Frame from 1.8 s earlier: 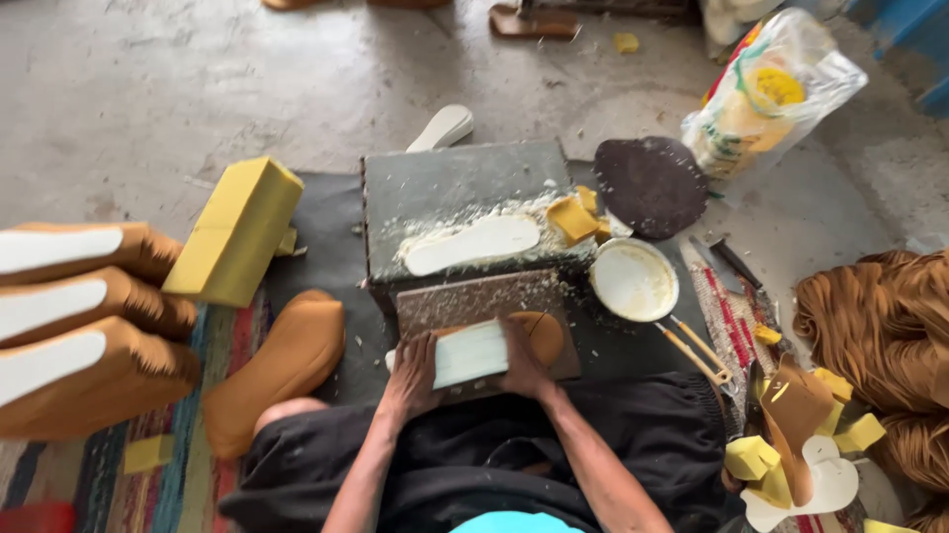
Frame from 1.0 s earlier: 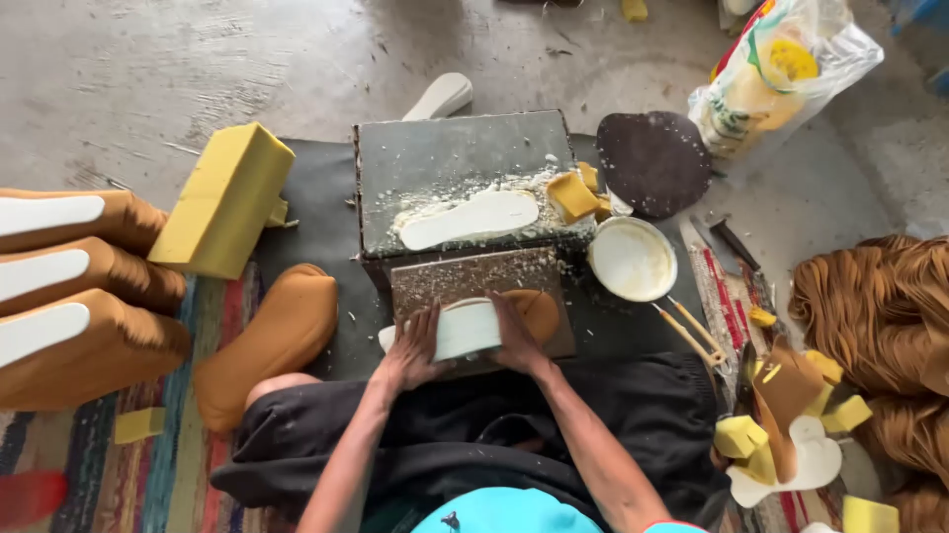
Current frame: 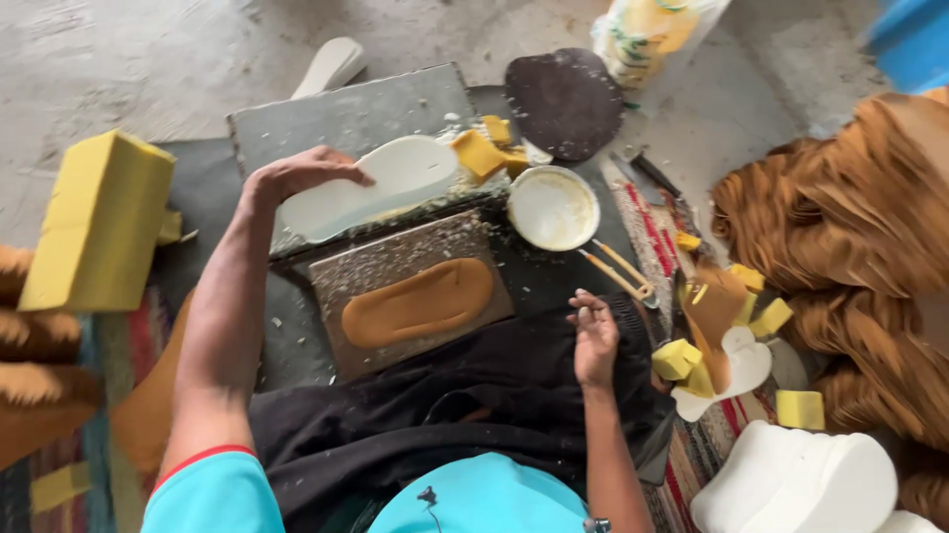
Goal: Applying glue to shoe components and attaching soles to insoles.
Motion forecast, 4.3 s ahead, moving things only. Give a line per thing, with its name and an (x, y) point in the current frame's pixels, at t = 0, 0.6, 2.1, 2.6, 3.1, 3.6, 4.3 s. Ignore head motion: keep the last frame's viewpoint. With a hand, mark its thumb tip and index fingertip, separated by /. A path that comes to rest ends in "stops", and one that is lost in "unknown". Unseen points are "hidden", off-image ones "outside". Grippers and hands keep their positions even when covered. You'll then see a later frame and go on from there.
stack of white foam insoles: (374, 190) (375, 190) (353, 179) stops
yellow glue sponge: (477, 154) (477, 154) (537, 217) (521, 170) (456, 124) (454, 107) (374, 229)
white foam insole: (380, 175) (381, 174) (358, 160) stops
left hand: (367, 180)/(365, 184) (371, 179)/(355, 182) (298, 218)/(292, 197) (292, 221)/(300, 198) (295, 214)/(305, 204) (330, 157)/(326, 157) (293, 207)/(302, 169)
right hand: (593, 310)/(588, 297) (575, 314)/(579, 299) (560, 228)/(545, 214) (525, 194)/(539, 165) (453, 151)/(446, 131) (462, 149)/(449, 108) (400, 268)/(388, 229)

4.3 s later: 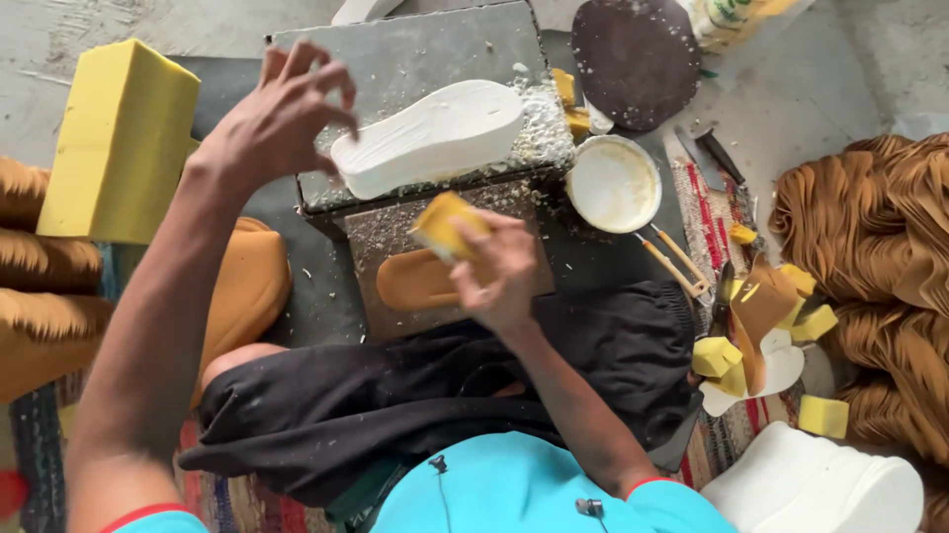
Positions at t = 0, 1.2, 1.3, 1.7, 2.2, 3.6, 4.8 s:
yellow glue sponge: (449, 227) (510, 140) stops
white foam insole: (427, 127) (398, 300) (407, 316) (466, 277) (450, 276) (451, 277) (451, 268)
brown sole-shaped sheet: (242, 303) (242, 303) (242, 303) (242, 303) (242, 303) (242, 303) (200, 321)
left hand: (344, 172)/(359, 128) (290, 326)/(283, 317) (310, 337)/(305, 332) (387, 300)/(364, 285) (374, 296)/(350, 282) (363, 294)/(355, 279) (190, 281)/(181, 279)
right hand: (462, 262)/(457, 220) (498, 262)/(501, 238) (493, 290)/(497, 264) (544, 253)/(561, 239) (524, 248)/(550, 229) (499, 294)/(480, 267) (600, 274)/(588, 268)

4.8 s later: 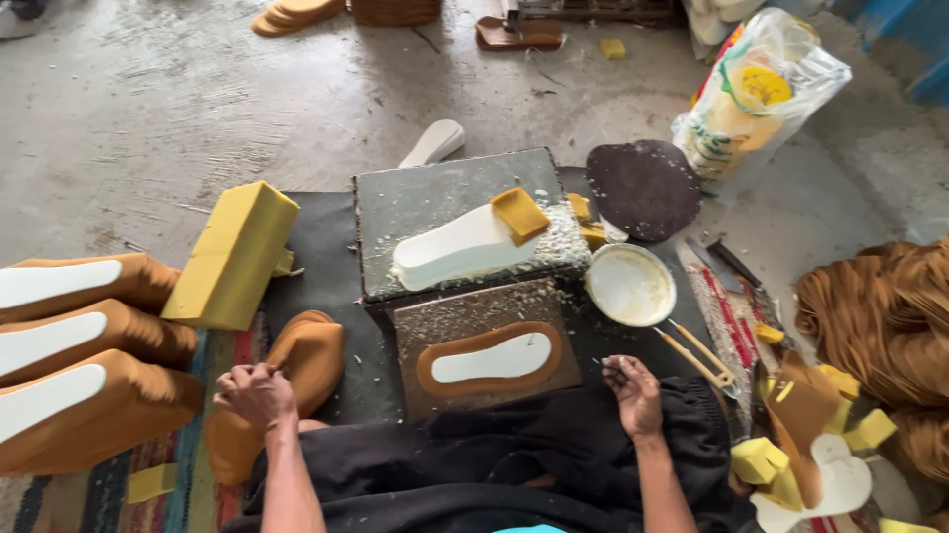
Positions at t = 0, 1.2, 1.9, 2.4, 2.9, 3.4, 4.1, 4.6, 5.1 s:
yellow glue sponge: (519, 215) (519, 215) (519, 215) (519, 215) (633, 287) (524, 228) (552, 193) (435, 284) (557, 278)
white foam insole: (460, 238) (460, 238) (460, 238) (460, 238) (460, 238) (460, 238) (460, 238) (460, 238) (484, 220)
brown sole-shaped sheet: (285, 385) (492, 342) (492, 379) (502, 347) stops
left hand: (276, 367)/(271, 365) (439, 365)/(435, 347) (430, 387)/(416, 391) (434, 291)/(422, 269) (425, 283)/(429, 270) (420, 279)/(432, 268) (438, 274)/(425, 270) (497, 215)/(511, 184) (419, 278)/(419, 264)
right hand: (629, 363)/(617, 358) (556, 328)/(565, 323) (542, 358)/(555, 354) (539, 248)/(563, 212) (647, 302)/(645, 288) (527, 268)/(530, 255) (555, 216)/(556, 196) (432, 307)/(432, 282) (555, 298)/(569, 269)

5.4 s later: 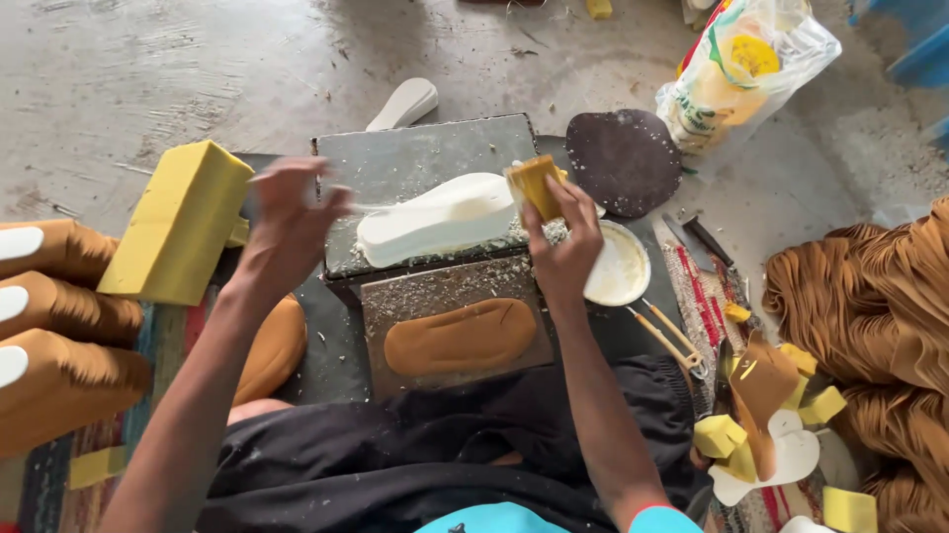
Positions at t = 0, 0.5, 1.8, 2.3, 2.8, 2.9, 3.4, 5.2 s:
yellow glue sponge: (537, 188) (461, 185) (476, 176) stops
white foam insole: (430, 201) (290, 273) (453, 322) (449, 322) (447, 318) (447, 317) (447, 317) (467, 332)
left hand: (333, 216)/(343, 204) (260, 304)/(254, 288) (388, 341)/(371, 329) (401, 338)/(379, 327) stops
right hand: (527, 206)/(548, 178) (463, 225)/(476, 192) (511, 309)/(529, 293) (513, 328)/(500, 317) (505, 353)/(464, 314) (505, 354)/(465, 311) (503, 363)/(464, 319) (493, 340)/(472, 311)

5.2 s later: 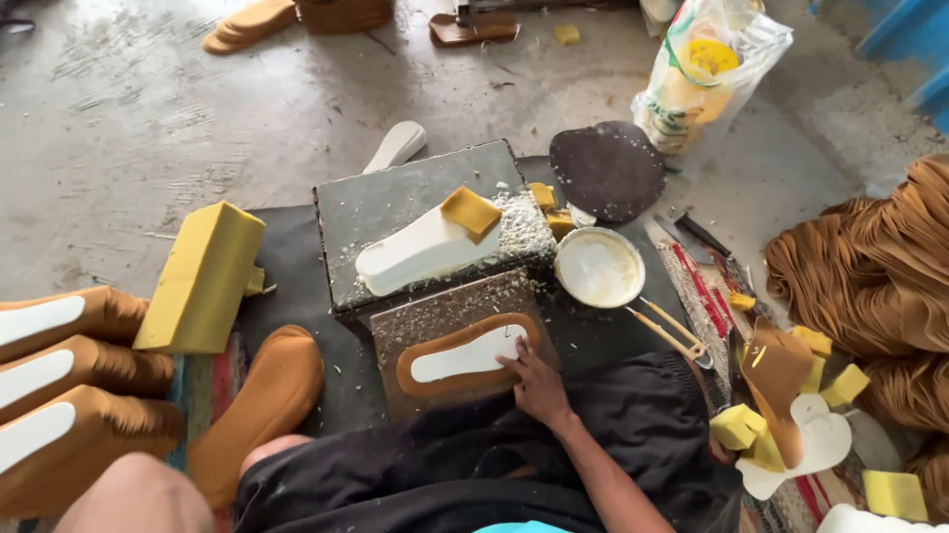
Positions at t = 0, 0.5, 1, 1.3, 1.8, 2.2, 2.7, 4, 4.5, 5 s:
brown sole-shaped sheet: (261, 412) (261, 412) (261, 412) (261, 412) (261, 412) (261, 412) (299, 392) (477, 360) (488, 375) (488, 367)
right hand: (524, 387)/(500, 359) (525, 384)/(501, 358) (534, 387)/(522, 368) (507, 461)/(500, 456) (472, 459)/(468, 456) (507, 446)/(510, 447) (529, 445)/(527, 434) (537, 334)/(540, 326) (533, 355)/(549, 351) (508, 264)/(525, 239)

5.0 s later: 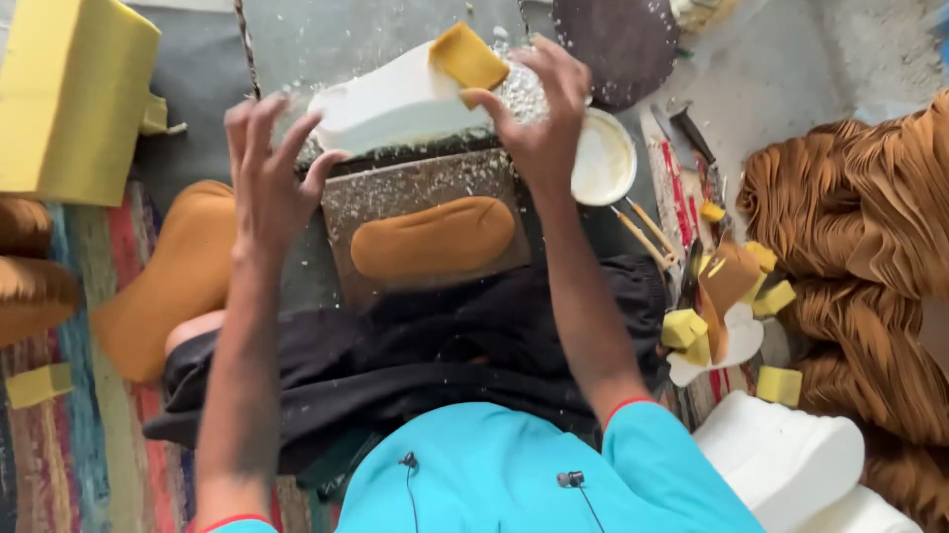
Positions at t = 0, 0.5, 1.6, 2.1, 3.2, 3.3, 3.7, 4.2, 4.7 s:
yellow glue sponge: (469, 59) (625, 143) (438, 41) (412, 56) (497, 149) (516, 100) (455, 53) (450, 60) (450, 60)
white foam insole: (394, 90) (394, 90) (394, 90) (394, 90) (424, 66) (386, 36) (280, 135) (428, 265) (442, 229)
left hand: (329, 163)/(310, 130) (317, 139)/(340, 125) (338, 155)/(345, 126) (437, 30)/outside (313, 93)/(314, 79) (251, 49)/(247, 24) (134, 169)/(125, 162) (336, 281)/(323, 253) (356, 253)/(325, 232)
right hand: (481, 113)/(512, 80) (613, 170)/(617, 142) (448, 87)/(446, 64) (426, 84)/(427, 42) (495, 178)/(513, 143) (502, 128)/(525, 92) (423, 102)/(452, 36) (504, 247)/(514, 235) (509, 204)/(526, 183)

